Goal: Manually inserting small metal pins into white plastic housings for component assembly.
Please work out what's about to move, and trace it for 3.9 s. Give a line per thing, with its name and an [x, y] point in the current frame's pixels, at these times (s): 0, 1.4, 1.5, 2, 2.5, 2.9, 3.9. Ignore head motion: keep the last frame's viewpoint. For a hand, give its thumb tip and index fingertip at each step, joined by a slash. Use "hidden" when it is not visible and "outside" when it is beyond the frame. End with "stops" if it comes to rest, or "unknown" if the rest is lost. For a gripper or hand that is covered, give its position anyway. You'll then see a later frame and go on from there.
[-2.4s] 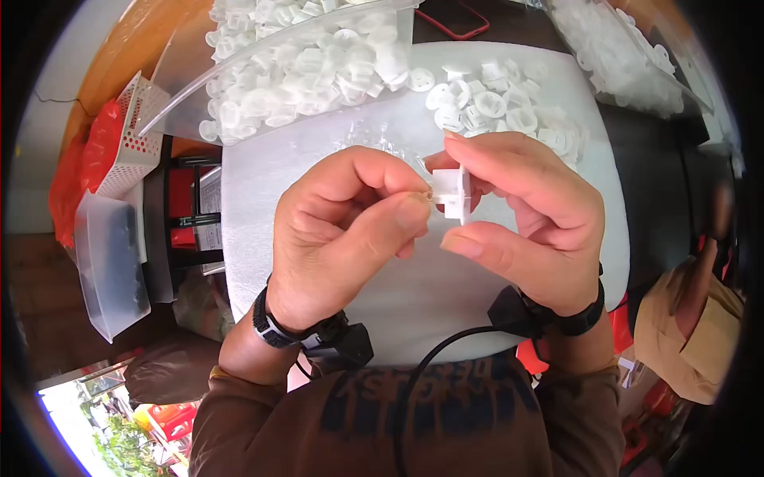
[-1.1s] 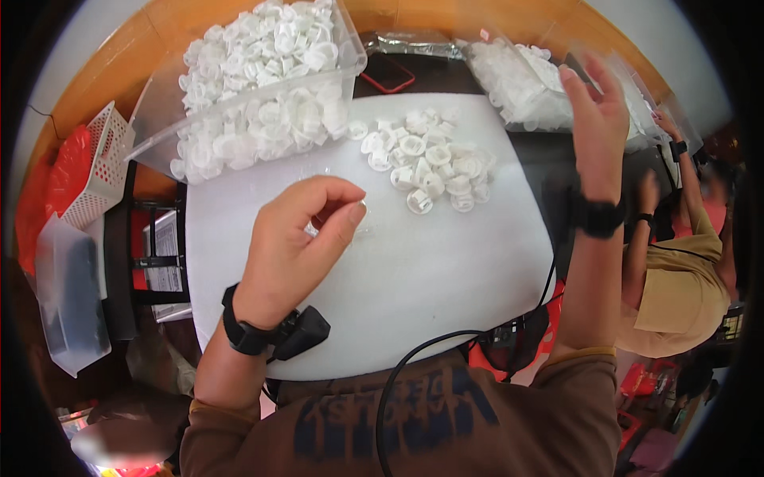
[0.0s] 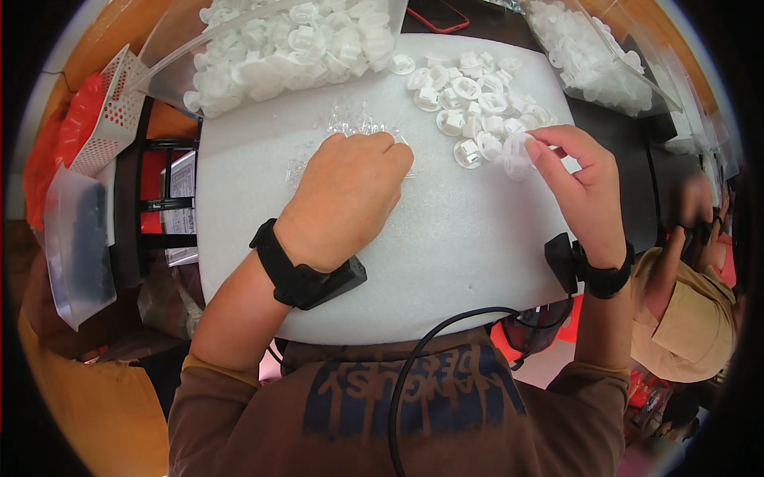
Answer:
white plastic housing: [518, 149] [442, 73] [444, 76] [432, 85] [416, 85] [415, 91] [407, 101]
small metal pin: hidden hidden [398, 144] [399, 145] [401, 122] stops
left hand: [393, 176]/[389, 172] [385, 162]/[394, 147] [389, 151]/[394, 138] [382, 125]/[385, 119] [370, 112]/[369, 103] [371, 109]/[372, 106] [380, 115]/[380, 111]
right hand: [538, 150]/[538, 138] [466, 90]/[448, 84] [464, 92]/[448, 86] [451, 107]/[441, 87] [470, 123]/[419, 81] [478, 120]/[415, 94] [466, 137]/[409, 103]

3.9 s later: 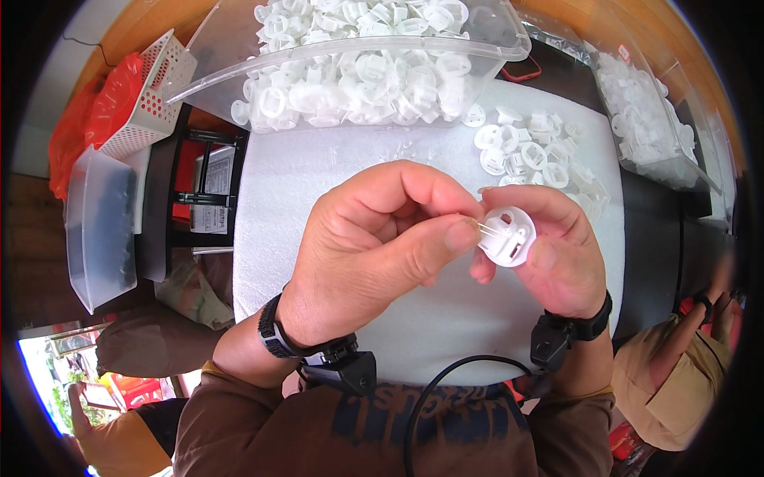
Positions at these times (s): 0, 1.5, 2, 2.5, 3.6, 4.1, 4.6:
white plastic housing: [506, 236] [521, 243] [502, 226] [502, 218] [523, 229] stops
small metal pin: [487, 229] [491, 233] [488, 211] [490, 208] [490, 231] stops
left hand: [469, 226]/[465, 210] [472, 257]/[473, 233] [452, 223]/[454, 202] [470, 215]/[465, 196] [460, 221]/[459, 214] [456, 241]/[458, 224] [458, 243]/[465, 216]
right hand: [539, 251]/[488, 190] [559, 203]/[483, 203] [540, 218]/[490, 186] [536, 225]/[497, 174] [569, 216]/[501, 172] [565, 244]/[513, 178] [558, 268]/[531, 181]

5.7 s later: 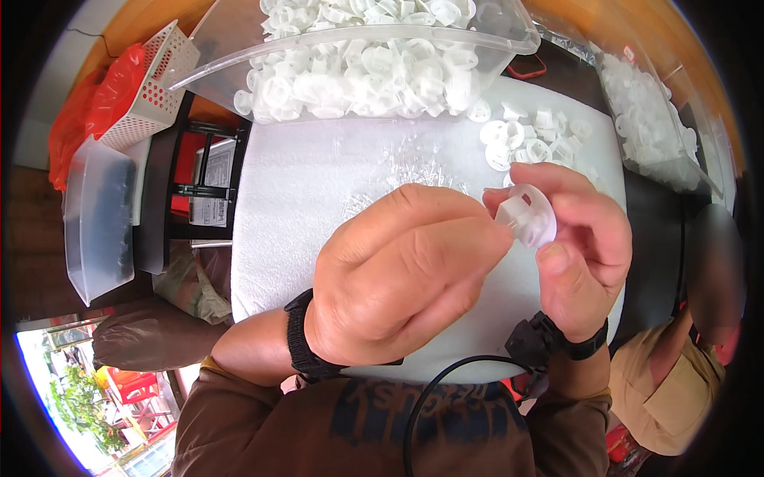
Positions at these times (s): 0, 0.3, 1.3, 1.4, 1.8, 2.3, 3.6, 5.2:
white plastic housing: [526, 216] [532, 225] [536, 231] [534, 232] [522, 239] [509, 219] [508, 233] [517, 189]
small metal pin: [517, 235] [521, 239] [508, 226] [515, 229] [507, 226] [491, 203] [488, 220] hidden
left hand: [466, 253]/[494, 234] [477, 269]/[500, 244] [482, 250]/[493, 218] [481, 247]/[492, 220] [488, 245]/[490, 218] [474, 208]/[475, 194] [475, 219]/[477, 209] [474, 203]/[480, 172]
right hand: [557, 272]/[556, 186] [554, 274]/[569, 174] [536, 276]/[555, 211] [533, 274]/[552, 213] [514, 276]/[535, 223] [509, 286]/[520, 172] [495, 266]/[517, 192] [524, 216]/[514, 164]

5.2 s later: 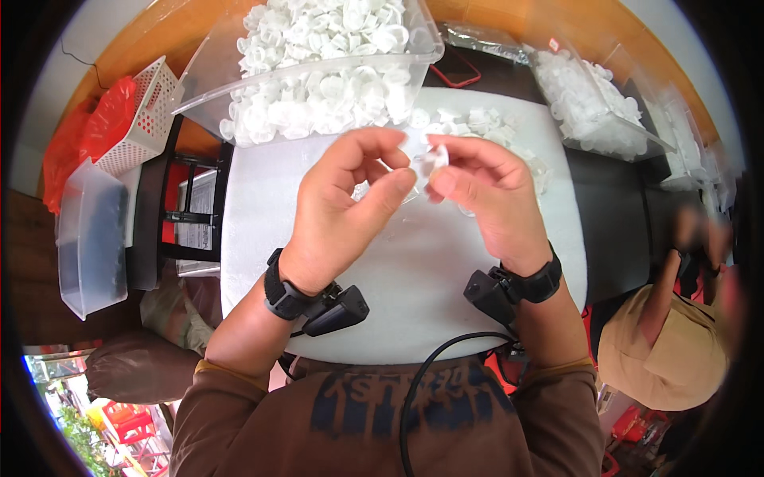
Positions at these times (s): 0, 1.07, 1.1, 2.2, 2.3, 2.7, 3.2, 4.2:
white plastic housing: hidden [511, 212] [511, 212] [453, 139] [442, 140] [444, 155] [452, 145] [441, 167]
left hand: [403, 180]/[403, 157] [377, 223]/[378, 218] [375, 226]/[377, 221] [387, 226]/[394, 219] [390, 225]/[395, 218] [390, 216]/[393, 206] [394, 217]/[407, 196] [392, 187]/[396, 153]
right hand: [441, 181]/[430, 146] [520, 218]/[526, 204] [521, 218]/[526, 205] [483, 126]/[449, 115] [479, 131]/[442, 115] [474, 144]/[436, 125] [483, 129]/[447, 116] [463, 157]/[429, 135]

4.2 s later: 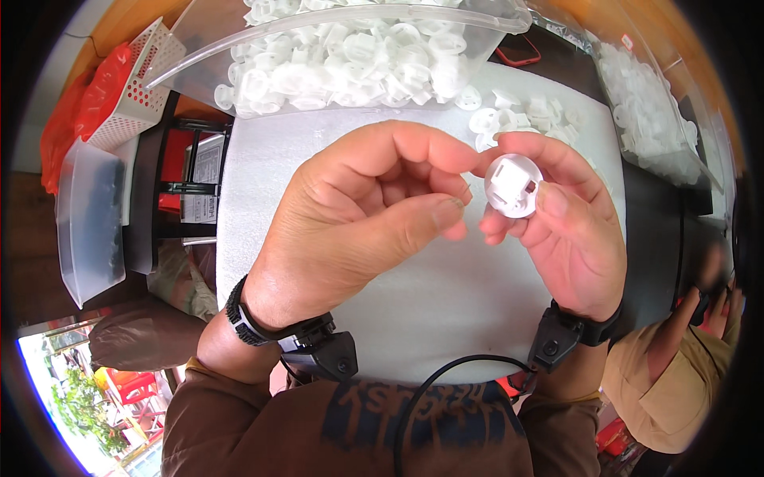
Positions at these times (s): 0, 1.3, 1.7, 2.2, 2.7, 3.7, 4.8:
white plastic housing: [513, 186] [514, 200] [518, 208] [521, 209] [523, 207] [517, 207] [506, 206]
small metal pin: [468, 194] [492, 214] [490, 215] [493, 221] [493, 218] [493, 225] [492, 217]
left hand: [446, 209]/[458, 160] [456, 227]/[466, 194] [456, 231]/[476, 201] [453, 231]/[475, 211] [451, 227]/[474, 207] [461, 234]/[472, 204] [459, 226]/[459, 214]
right hand: [551, 184]/[500, 134] [551, 199]/[493, 145] [554, 205]/[489, 156] [555, 208]/[491, 158] [556, 205]/[496, 160] [531, 264]/[523, 156] [515, 234]/[498, 163]

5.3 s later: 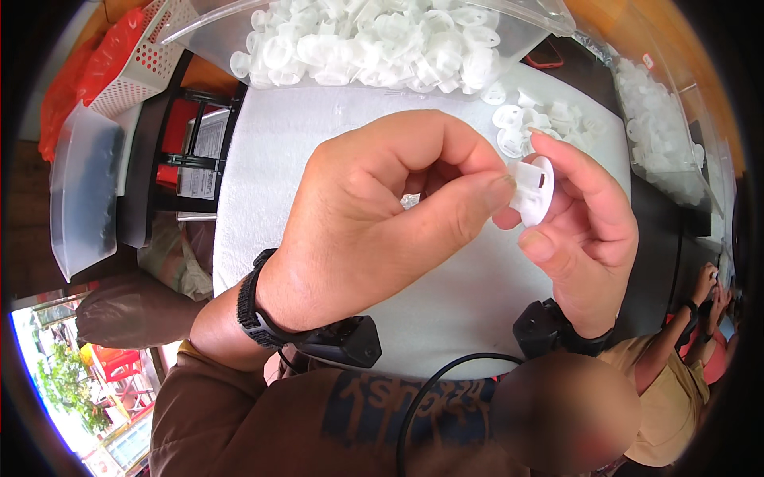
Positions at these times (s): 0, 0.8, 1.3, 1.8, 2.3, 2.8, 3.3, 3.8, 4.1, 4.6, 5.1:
white plastic housing: [531, 191] [536, 199] [522, 196] [532, 249] [670, 167] hidden hidden hidden hidden hidden hidden
white plastic housing: hidden hidden hidden hidden hidden hidden [553, 214] [580, 233] [569, 206] [577, 195] [551, 186]
left hand: [496, 189]/[495, 173] [488, 190]/[495, 187] [490, 193]/[489, 190] [471, 189]/[484, 193] [469, 181]/[483, 200] [444, 180]/[445, 178] [415, 236]/[424, 234] [421, 233]/[427, 234] [428, 232]/[436, 235] [473, 216]/[488, 199] [487, 174]/[490, 168]
right hand: [528, 245]/[533, 132] [527, 251]/[540, 148] [508, 243]/[528, 152] [505, 277]/[563, 196] [645, 199]/[684, 137] [656, 174]/[659, 153] [546, 230]/[553, 209] [587, 244]/[581, 208] [611, 227]/[555, 138] [609, 202]/[558, 132] [594, 196]/[540, 134]

